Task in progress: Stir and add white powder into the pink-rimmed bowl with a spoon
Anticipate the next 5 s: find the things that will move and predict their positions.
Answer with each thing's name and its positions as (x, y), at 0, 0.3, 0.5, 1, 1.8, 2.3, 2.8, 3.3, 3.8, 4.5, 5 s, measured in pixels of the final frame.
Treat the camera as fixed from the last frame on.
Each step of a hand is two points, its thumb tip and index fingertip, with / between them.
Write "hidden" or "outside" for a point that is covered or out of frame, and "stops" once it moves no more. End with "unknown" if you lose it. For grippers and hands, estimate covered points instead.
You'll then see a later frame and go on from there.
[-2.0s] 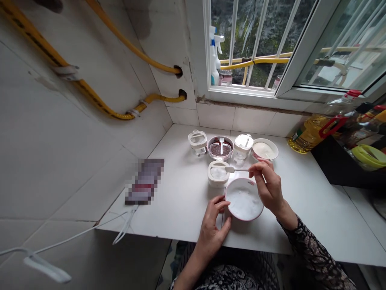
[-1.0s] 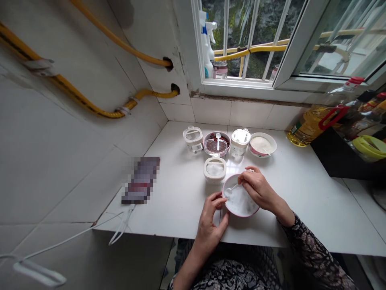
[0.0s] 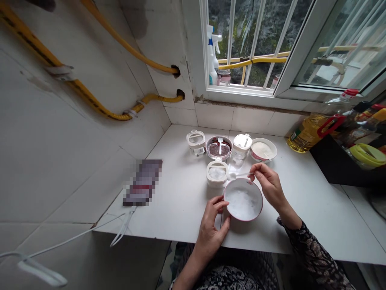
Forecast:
small white plastic spoon: (241, 175) (228, 167) (229, 167) (240, 195) (244, 192) (230, 168) (222, 168) (219, 174) (218, 170) (218, 167) (222, 167)
right hand: (254, 170)/(250, 174) (244, 174)/(232, 178) (246, 175)/(235, 178) (247, 186)/(243, 194) (255, 180)/(253, 185) (245, 167)/(238, 170) (237, 171)/(225, 177) (233, 173)/(223, 182) (230, 169)/(220, 177) (233, 168)/(220, 172) (236, 171)/(227, 172)

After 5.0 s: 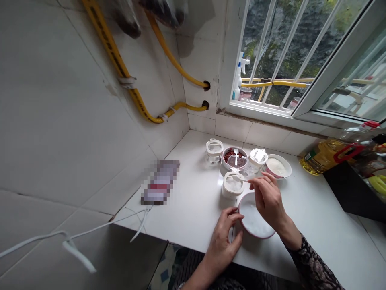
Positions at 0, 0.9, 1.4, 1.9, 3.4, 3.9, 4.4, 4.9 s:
small white plastic spoon: (242, 180) (243, 181) (243, 181) (246, 182) (257, 213) (260, 209) (260, 205) (260, 204)
right hand: (256, 185)/(247, 185) (251, 177)/(249, 179) (253, 176)/(250, 178) (263, 185)/(256, 186) (261, 205)/(257, 212) (266, 200)/(264, 203) (270, 196)/(267, 198) (270, 195)/(267, 196)

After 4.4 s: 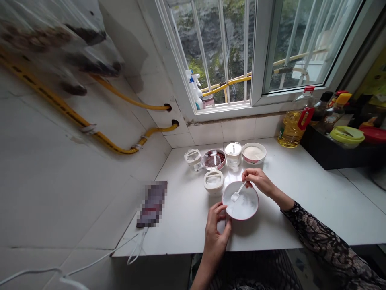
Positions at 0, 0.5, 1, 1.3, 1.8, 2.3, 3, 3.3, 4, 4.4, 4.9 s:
small white plastic spoon: (239, 190) (239, 189) (223, 178) (234, 181) (239, 200) (237, 197) (237, 191) (228, 173) (238, 191) stops
right hand: (246, 179)/(244, 182) (246, 178)/(243, 180) (232, 177)/(226, 180) (242, 174)/(238, 178) (241, 189)/(240, 196) (241, 186)/(239, 193) (244, 180)/(242, 182) (238, 171)/(234, 173) (241, 183)/(236, 188) (243, 182)/(239, 187) (245, 180)/(242, 183)

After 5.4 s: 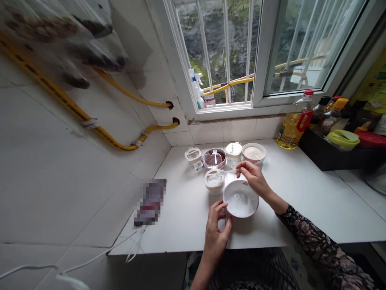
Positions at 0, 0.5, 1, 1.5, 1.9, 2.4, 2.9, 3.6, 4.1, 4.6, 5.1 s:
small white plastic spoon: (229, 171) (232, 177) (243, 195) (243, 192) (241, 187) (223, 175) (240, 185) (240, 192) (239, 187) (225, 173) (239, 186)
right hand: (239, 168)/(236, 169) (242, 171)/(237, 172) (245, 186)/(242, 192) (248, 180)/(245, 183) (247, 176)/(245, 178) (233, 174)/(230, 176) (245, 174)/(240, 177) (246, 180)/(243, 183) (245, 177)/(243, 178) (235, 173)/(231, 175) (243, 176)/(239, 180)

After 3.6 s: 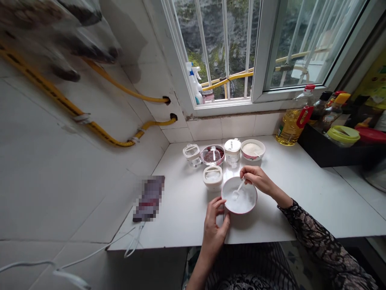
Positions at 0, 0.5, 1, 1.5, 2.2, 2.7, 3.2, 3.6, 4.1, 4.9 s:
small white plastic spoon: (239, 188) (238, 183) (224, 170) (237, 182) (238, 189) (238, 185) (227, 168) (225, 169) (240, 181) (236, 198)
right hand: (245, 176)/(242, 179) (244, 173)/(242, 175) (234, 169)/(229, 171) (242, 172)/(238, 176) (243, 180)/(240, 185) (245, 174)/(243, 176) (237, 164)/(235, 165) (234, 168)/(230, 171) (244, 175)/(241, 181) (232, 194)/(230, 199)

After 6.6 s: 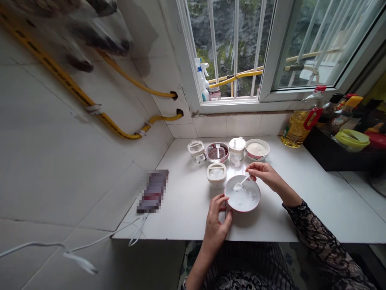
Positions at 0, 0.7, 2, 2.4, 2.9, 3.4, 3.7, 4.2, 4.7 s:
small white plastic spoon: (242, 182) (228, 168) (243, 185) (229, 165) (238, 174) (248, 191) (248, 187) (243, 190) (245, 185)
right hand: (245, 170)/(246, 172) (236, 169)/(232, 172) (248, 172)/(245, 174) (240, 163)/(237, 164) (247, 166)/(242, 168) (248, 178)/(244, 184) (250, 174)/(246, 179) (244, 181)/(240, 186) (250, 172)/(247, 174)

